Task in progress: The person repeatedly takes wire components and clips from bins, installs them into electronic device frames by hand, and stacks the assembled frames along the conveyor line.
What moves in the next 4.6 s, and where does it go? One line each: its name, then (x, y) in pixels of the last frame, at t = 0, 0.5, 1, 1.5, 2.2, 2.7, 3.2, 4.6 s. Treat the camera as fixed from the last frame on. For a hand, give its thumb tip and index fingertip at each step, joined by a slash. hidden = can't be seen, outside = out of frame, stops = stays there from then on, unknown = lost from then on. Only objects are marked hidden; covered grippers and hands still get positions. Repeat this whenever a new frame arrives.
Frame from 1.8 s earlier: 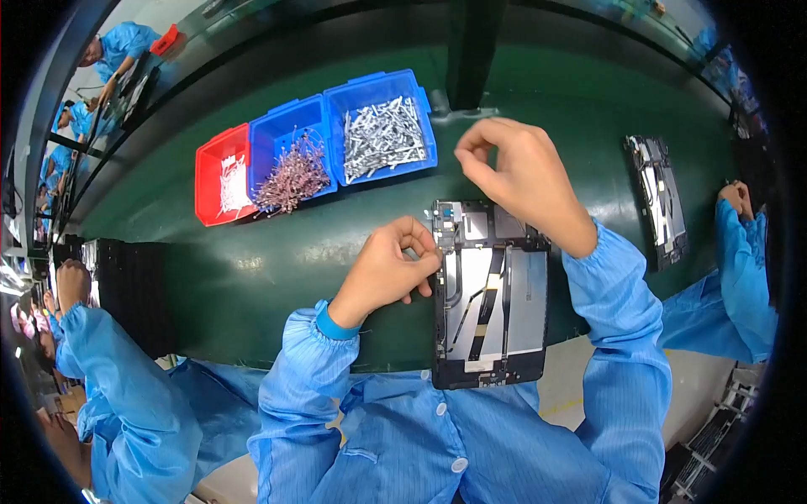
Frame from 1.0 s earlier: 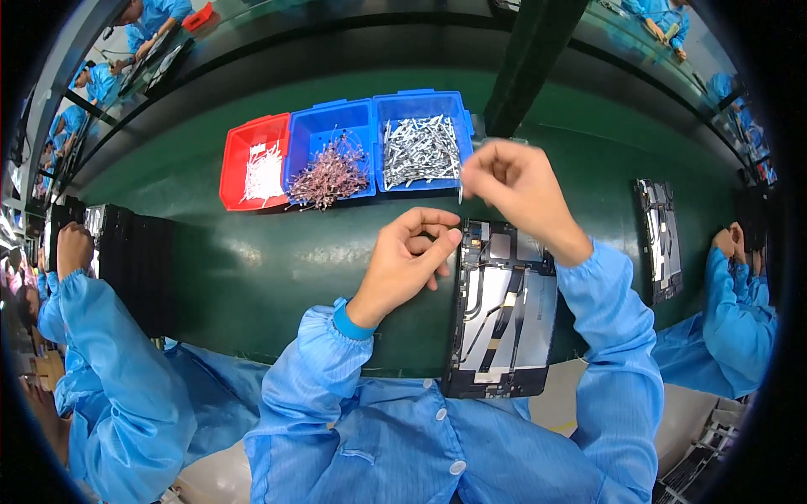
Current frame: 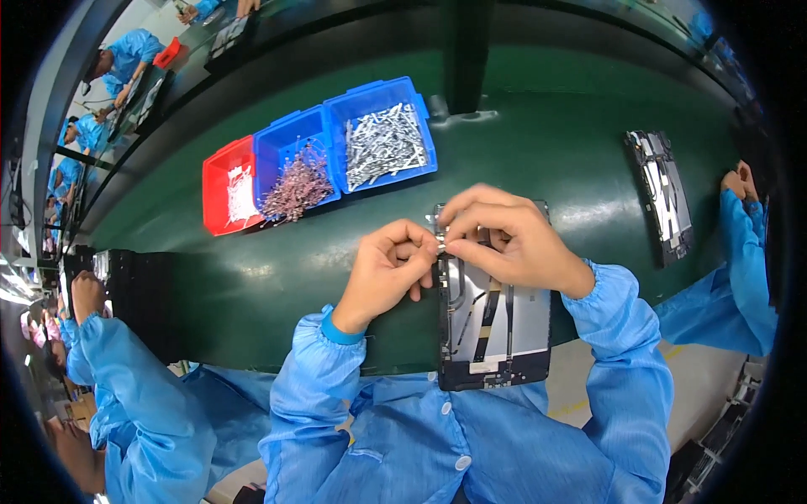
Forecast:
black tablet frame with ribbon cables: (494, 300) (494, 300) (494, 300) (509, 282) (451, 154) (460, 155) (468, 161) (492, 173)
small silver strip clip: (440, 239) (500, 187) (538, 256) (564, 222) (526, 222) (527, 231) (534, 239) hidden
left hand: (433, 247)/(433, 245) (226, 208)/(237, 209) (440, 328)/(423, 274) (506, 288)/(510, 282) (479, 218)/(474, 193) (483, 216)/(478, 196) (485, 220)/(480, 198) (486, 241)/(481, 229)
right hand: (460, 248)/(457, 242) (509, 180)/(507, 183) (541, 258)/(545, 255) (579, 223)/(578, 221) (533, 221)/(535, 217) (533, 233)/(536, 227) (544, 239)/(550, 242) (592, 188)/(584, 156)

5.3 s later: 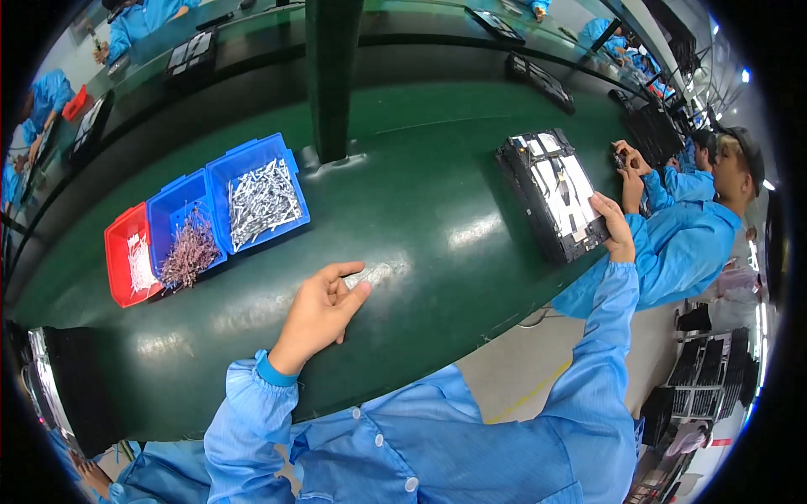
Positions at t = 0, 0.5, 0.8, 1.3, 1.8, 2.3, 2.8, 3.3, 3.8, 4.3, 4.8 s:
thin wire component: hidden hidden hidden hidden hidden hidden (185, 286) (327, 247) (333, 266) (334, 267) (340, 265)
left hand: (369, 287)/(360, 272) (366, 290)/(360, 275) (369, 289)/(364, 275) (358, 278)/(357, 267) (203, 285)/(185, 273) (193, 290)/(184, 287) (182, 294)/(176, 286) (312, 253)/(314, 245) (329, 275)/(325, 259) stops
right hand: (594, 196)/(583, 192) (580, 194)/(574, 192) (544, 215)/(575, 169) (539, 195)/(568, 158) (387, 184)/(402, 197) (381, 177)/(393, 190) (380, 178)/(390, 191) (346, 250)/(332, 235) (344, 273)/(344, 265) (343, 273)/(346, 269) (356, 269)/(362, 263)

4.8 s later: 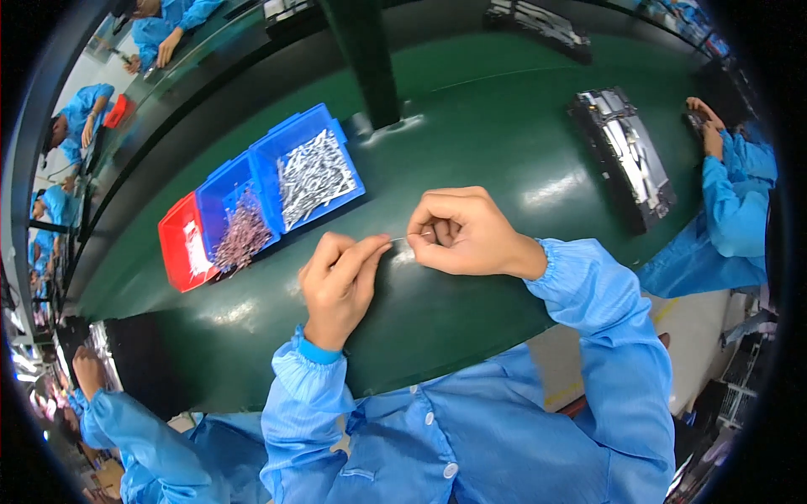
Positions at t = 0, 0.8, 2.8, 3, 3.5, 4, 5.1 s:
black tablet frame with ribbon cables: (538, 25) (518, 17) (456, 285) (443, 313) stops
thin wire component: (397, 239) (428, 250) (435, 280) (423, 315) (386, 308) (385, 294) (381, 290)
left hand: (384, 246)/(384, 237) (411, 252)/(410, 243) (430, 288)/(427, 277) (416, 323)/(414, 313) (378, 314)/(374, 304) (377, 300)/(364, 272) (374, 290)/(372, 293)
right hand: (415, 243)/(421, 237) (545, 41)/(571, 56) (486, 200)/(494, 177) (470, 239)/(481, 207) (403, 325)/(397, 307) (404, 296)/(400, 288) (402, 296)/(399, 290)

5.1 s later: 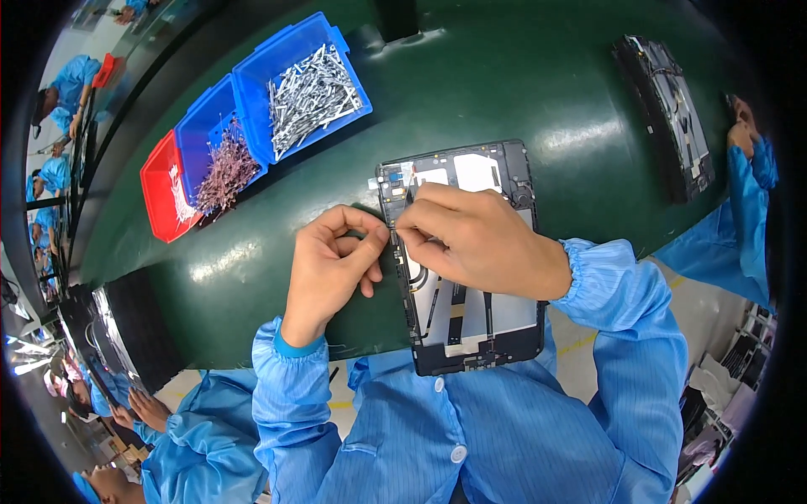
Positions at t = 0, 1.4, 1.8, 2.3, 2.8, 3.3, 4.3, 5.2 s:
black tablet frame with ribbon cables: (463, 261) (463, 261) (463, 261) (463, 261) (463, 261) (463, 261) (369, 107) (375, 101)
small silver strip clip: hidden hidden (313, 110) (367, 198) (434, 162) (498, 193) (460, 281) (437, 233)
left hand: (384, 231)/(381, 234) (399, 213)/(391, 213) (378, 194)/(374, 193) (354, 195)/(359, 189) (156, 218)/(161, 208) (415, 310)/(378, 241) (440, 177)/(427, 166) (437, 172)/(420, 146)
right hand: (418, 239)/(415, 232) (324, 110)/(316, 101) (319, 103)/(320, 98) (383, 203)/(385, 195) (439, 166)/(445, 163) (506, 199)/(510, 196) (488, 296)/(505, 268) (445, 239)/(486, 235)

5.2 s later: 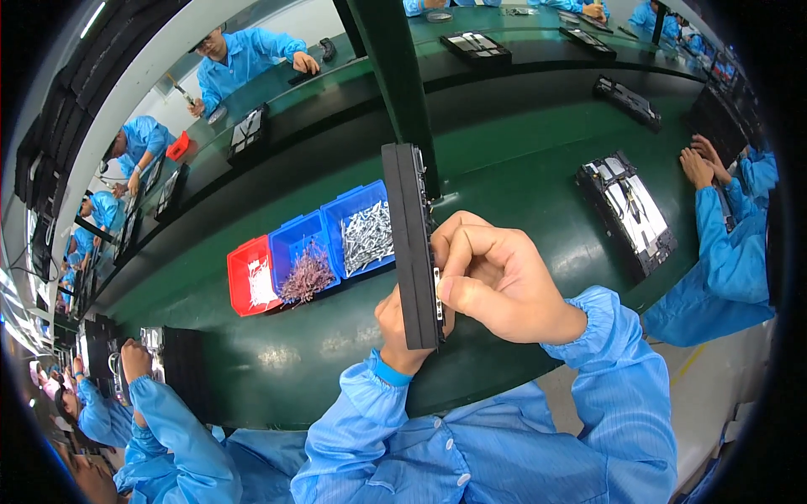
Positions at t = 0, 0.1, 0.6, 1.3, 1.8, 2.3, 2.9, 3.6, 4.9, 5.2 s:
black tablet frame with ribbon cables: (414, 246) (414, 246) (419, 246) (433, 251) (472, 326) (438, 364) (469, 330) (639, 202) stops
small silver strip clip: (439, 294) (439, 294) (442, 294) (455, 299) hidden hidden hidden hidden hidden hidden
left hand: (448, 289)/(438, 273) (449, 288)/(437, 270) (449, 295)/(438, 274) (454, 295)/(441, 273) (441, 333)/(447, 309) (416, 320)/(424, 309) (417, 322)/(412, 296) (448, 321)/(452, 307) (427, 312)/(432, 300) (325, 295)/(313, 287)
right hand: (441, 294)/(456, 295) (441, 295)/(456, 295) (446, 292)/(454, 291) (456, 326)/(463, 281) (527, 317)/(499, 297) (452, 392)/(435, 395) (503, 322)/(497, 301) (662, 183)/(655, 176) (630, 200)/(654, 153) (520, 266)/(524, 263)

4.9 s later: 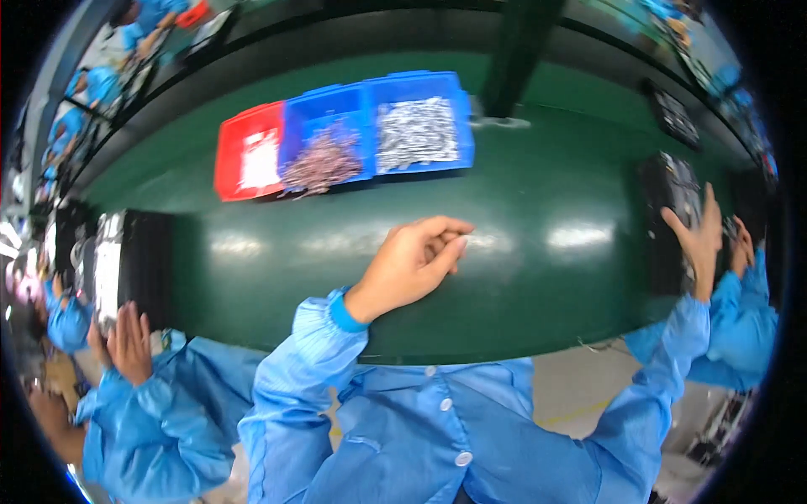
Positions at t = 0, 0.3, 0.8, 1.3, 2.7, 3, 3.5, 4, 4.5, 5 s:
black tablet frame with ribbon cables: (672, 113) (672, 113) (672, 113) (672, 113) (672, 113) (672, 113) (621, 77) (599, 65) (574, 85) (533, 263)
thin wire component: hidden hidden hidden (288, 191) (493, 234) (490, 238) (490, 245) (498, 237) (486, 229) (511, 258)
left hand: (462, 246)/(469, 233) (341, 195)/(329, 181) (313, 211)/(301, 197) (286, 201)/(284, 195) (482, 237)/(483, 231) (478, 239)/(480, 233) (480, 244)/(481, 237) (486, 241)/(487, 235) (475, 235)/(476, 229) (503, 266)/(502, 256)
right hand: (673, 212)/(708, 185) (563, 226)/(566, 225) (528, 194)/(533, 202) (527, 193)/(533, 201) (615, 87)/(613, 91) (605, 81)/(600, 78) (638, 100)/(663, 128) (623, 93)/(630, 113) (576, 121)/(563, 121) (510, 392)/(492, 388)

